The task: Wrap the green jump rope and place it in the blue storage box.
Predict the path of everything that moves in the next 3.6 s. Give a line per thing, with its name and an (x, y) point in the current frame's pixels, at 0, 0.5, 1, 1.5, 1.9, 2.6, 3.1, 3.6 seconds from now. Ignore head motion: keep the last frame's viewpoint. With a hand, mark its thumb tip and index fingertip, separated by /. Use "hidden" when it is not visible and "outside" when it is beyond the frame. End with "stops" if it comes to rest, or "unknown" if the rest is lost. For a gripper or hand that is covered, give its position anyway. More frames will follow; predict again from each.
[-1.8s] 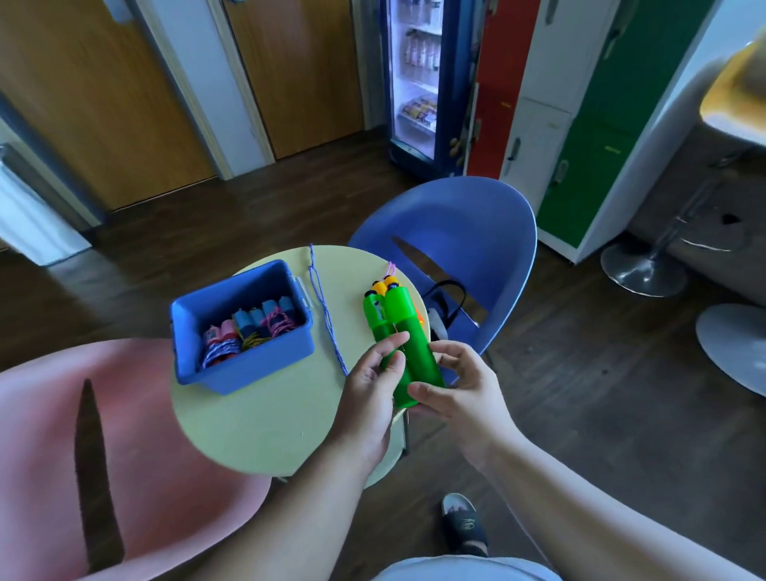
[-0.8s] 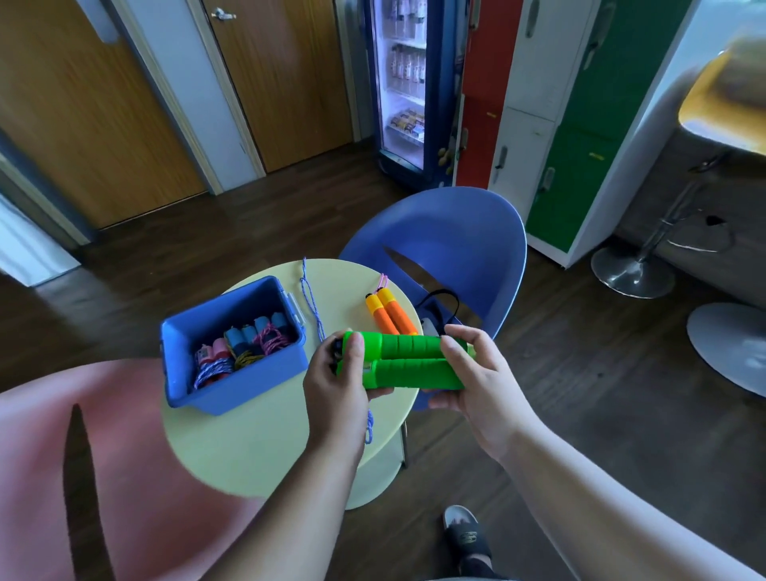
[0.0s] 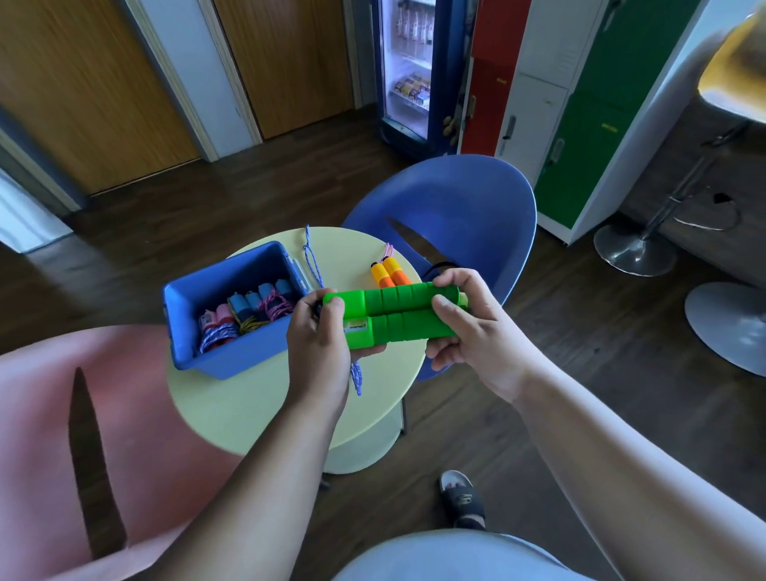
green-handled jump rope with blue cord: (393, 315) (395, 311) (407, 275) (354, 254) (334, 232) (249, 322) (278, 274) (308, 239)
left hand: (333, 301)/(339, 292) (338, 295)/(344, 285) (343, 299)/(361, 295) (385, 310)/(372, 333) (393, 268)/(365, 300) (223, 288)/(209, 327) (270, 279)/(265, 306) (235, 242)/(235, 246)
right hand: (437, 297)/(434, 291) (433, 297)/(424, 296) (445, 257)/(446, 259) (381, 243)/(380, 242) (367, 229)/(364, 226) (216, 355)/(224, 328) (276, 279)/(269, 270) (325, 228)/(324, 224)

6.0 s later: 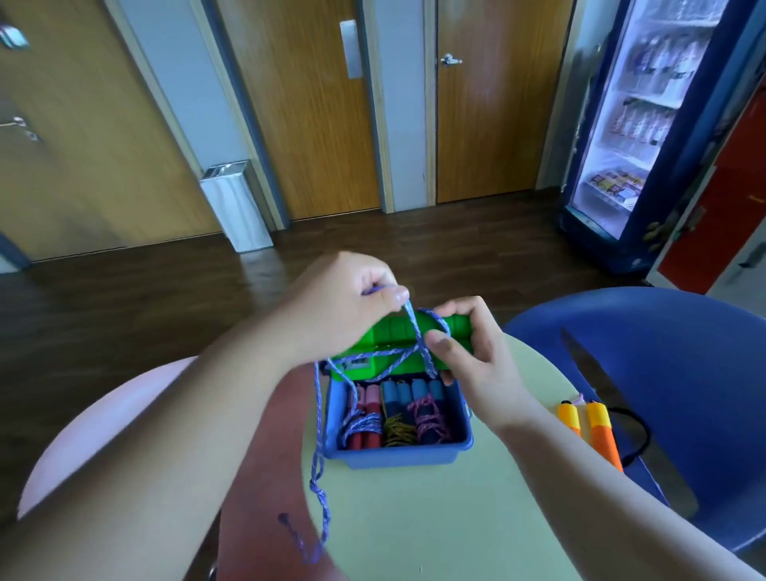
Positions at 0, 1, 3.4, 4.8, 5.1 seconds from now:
green-handled jump rope with blue cord: (401, 343) (347, 408) (336, 397) (347, 387) (348, 353)
left hand: (401, 290)/(388, 307) (346, 330)/(329, 346) (348, 317)/(330, 306) (320, 333)/(317, 330) (315, 356)/(329, 348)
right hand: (428, 336)/(439, 321) (365, 372)/(364, 358) (360, 367)/(363, 357) (364, 367)/(378, 355) (373, 335)/(386, 329)

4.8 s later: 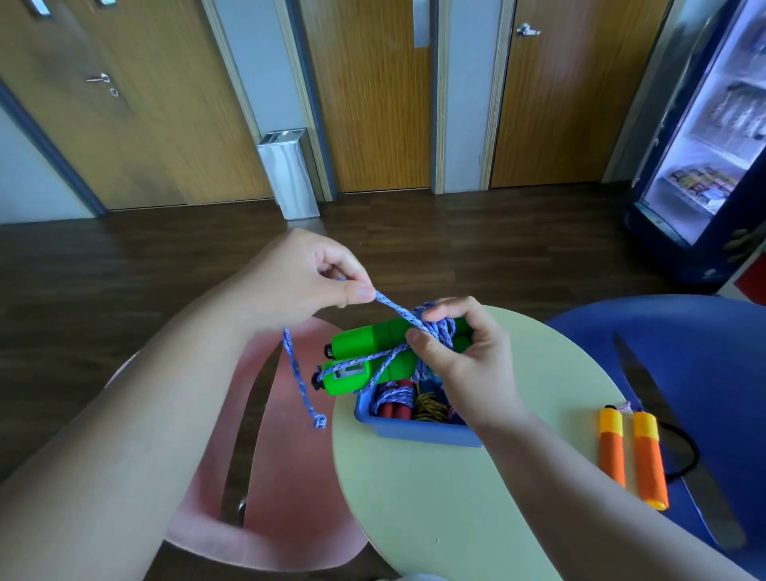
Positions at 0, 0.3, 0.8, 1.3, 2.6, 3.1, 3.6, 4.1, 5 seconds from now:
green-handled jump rope with blue cord: (395, 352) (397, 320) (414, 319) (375, 362) (364, 323) (380, 321) (375, 337) (387, 344) (375, 355)
left hand: (374, 295)/(372, 292) (363, 321)/(378, 314) (398, 318)/(409, 342) (350, 306)/(350, 331) (385, 372)/(392, 375) (362, 374)/(375, 377) (347, 315)/(346, 313) (332, 306)/(352, 323) (320, 323)/(316, 336)
right hand: (412, 336)/(429, 325) (427, 305)/(442, 300) (417, 314)/(432, 305) (381, 358)/(395, 336) (386, 304)/(399, 303) (400, 304)/(413, 299) (398, 320)/(414, 302) (429, 310)/(425, 315) (424, 309)/(428, 324)

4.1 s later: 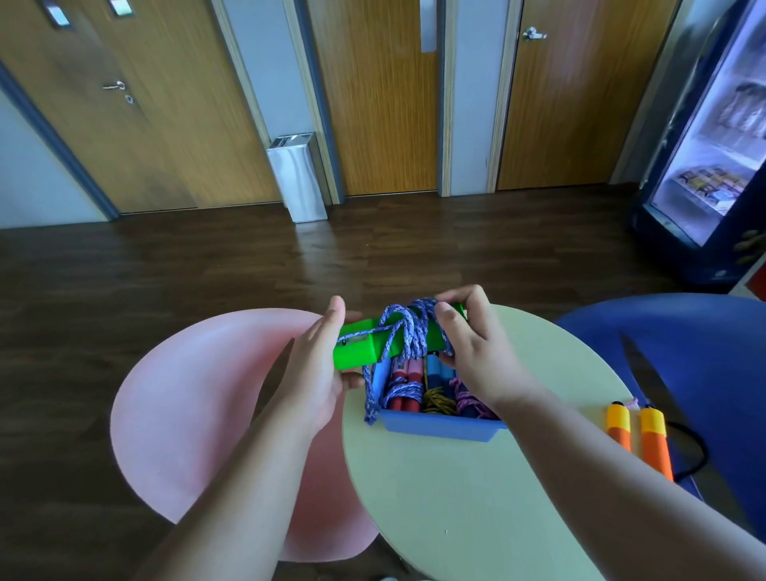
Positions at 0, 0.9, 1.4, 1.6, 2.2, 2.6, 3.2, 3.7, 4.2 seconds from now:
green-handled jump rope with blue cord: (399, 334) (387, 345) (368, 348) (370, 354) (376, 346) (403, 371) (419, 335) (438, 352) (442, 341)
left hand: (346, 297)/(364, 315) (335, 314)/(331, 327) (339, 322)/(337, 335) (326, 324)/(338, 335) (308, 312)/(336, 326) (349, 309)/(363, 325) (366, 329)/(370, 307) (390, 324)/(391, 342) (400, 327)/(393, 334)
right hand: (439, 302)/(435, 307) (434, 300)/(438, 316) (356, 368)/(354, 356) (394, 345)/(398, 353) (468, 337)/(467, 343) (448, 374)/(446, 367) (469, 318)/(458, 322) (496, 324)/(498, 317) (467, 357)/(469, 368)

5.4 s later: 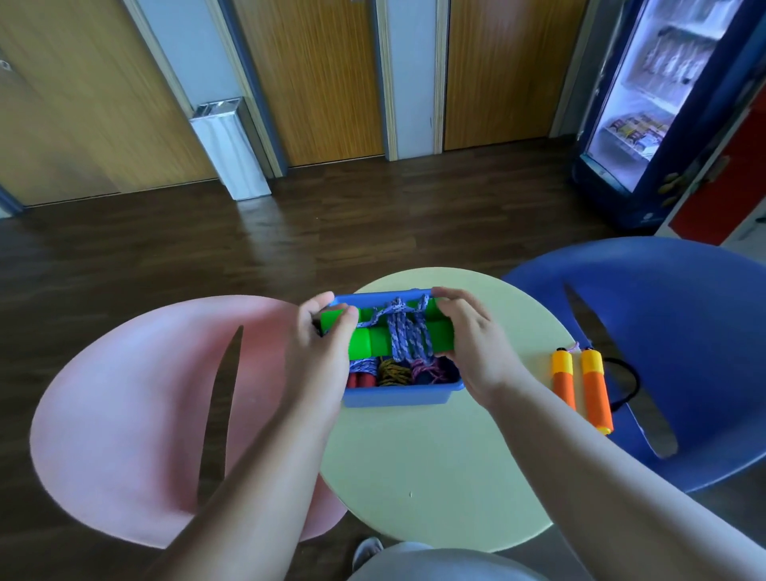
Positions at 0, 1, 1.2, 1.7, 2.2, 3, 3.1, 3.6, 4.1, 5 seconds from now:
green-handled jump rope with blue cord: (393, 331) (403, 327) (408, 334) (412, 317) (414, 307) (414, 343) (408, 346) (389, 386) (373, 338) (351, 351)
left hand: (354, 302)/(339, 289) (320, 314)/(324, 298) (325, 309)/(334, 295) (369, 294)/(338, 291) (355, 287)/(339, 276) (376, 306)/(374, 315) (369, 313)/(367, 322) (360, 335)/(360, 352) (315, 321)/(314, 317) (319, 337)/(325, 329)
right hand: (439, 300)/(424, 292) (467, 303)/(467, 292) (477, 311)/(478, 310) (476, 288)/(477, 297) (476, 279)/(464, 277) (461, 308)/(461, 316) (459, 318)/(456, 322) (375, 422)/(375, 347) (353, 347)/(386, 318) (348, 371)/(350, 337)

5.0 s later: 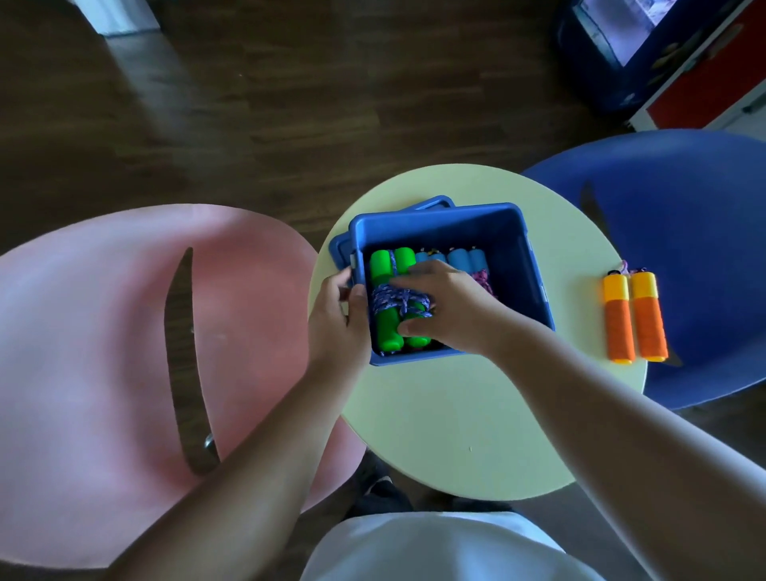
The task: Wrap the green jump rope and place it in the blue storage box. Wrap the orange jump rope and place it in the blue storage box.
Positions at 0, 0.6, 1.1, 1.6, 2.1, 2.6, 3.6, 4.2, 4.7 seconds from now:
blue plastic storage box: (445, 283) (445, 283) (440, 284) (429, 278) stops
orange-handled jump rope with pink cord: (634, 315) (634, 315) (634, 315) (634, 315) (634, 315) (634, 315) (622, 309) (609, 401) (563, 543)
left hand: (356, 285)/(354, 269) (353, 287)/(352, 271) (365, 292)/(361, 272) (350, 300)/(344, 281) (379, 361)/(356, 362) (632, 349)/(630, 332) (652, 339)/(655, 311) (726, 521)/(645, 424) unknown
right hand: (401, 329)/(391, 278) (399, 326)/(379, 282) (533, 296)/(526, 264) (531, 274)/(512, 245) (583, 296)/(582, 279) (686, 328)/(678, 305) (659, 338)/(657, 318) (683, 347)/(665, 326) outside/(733, 467)

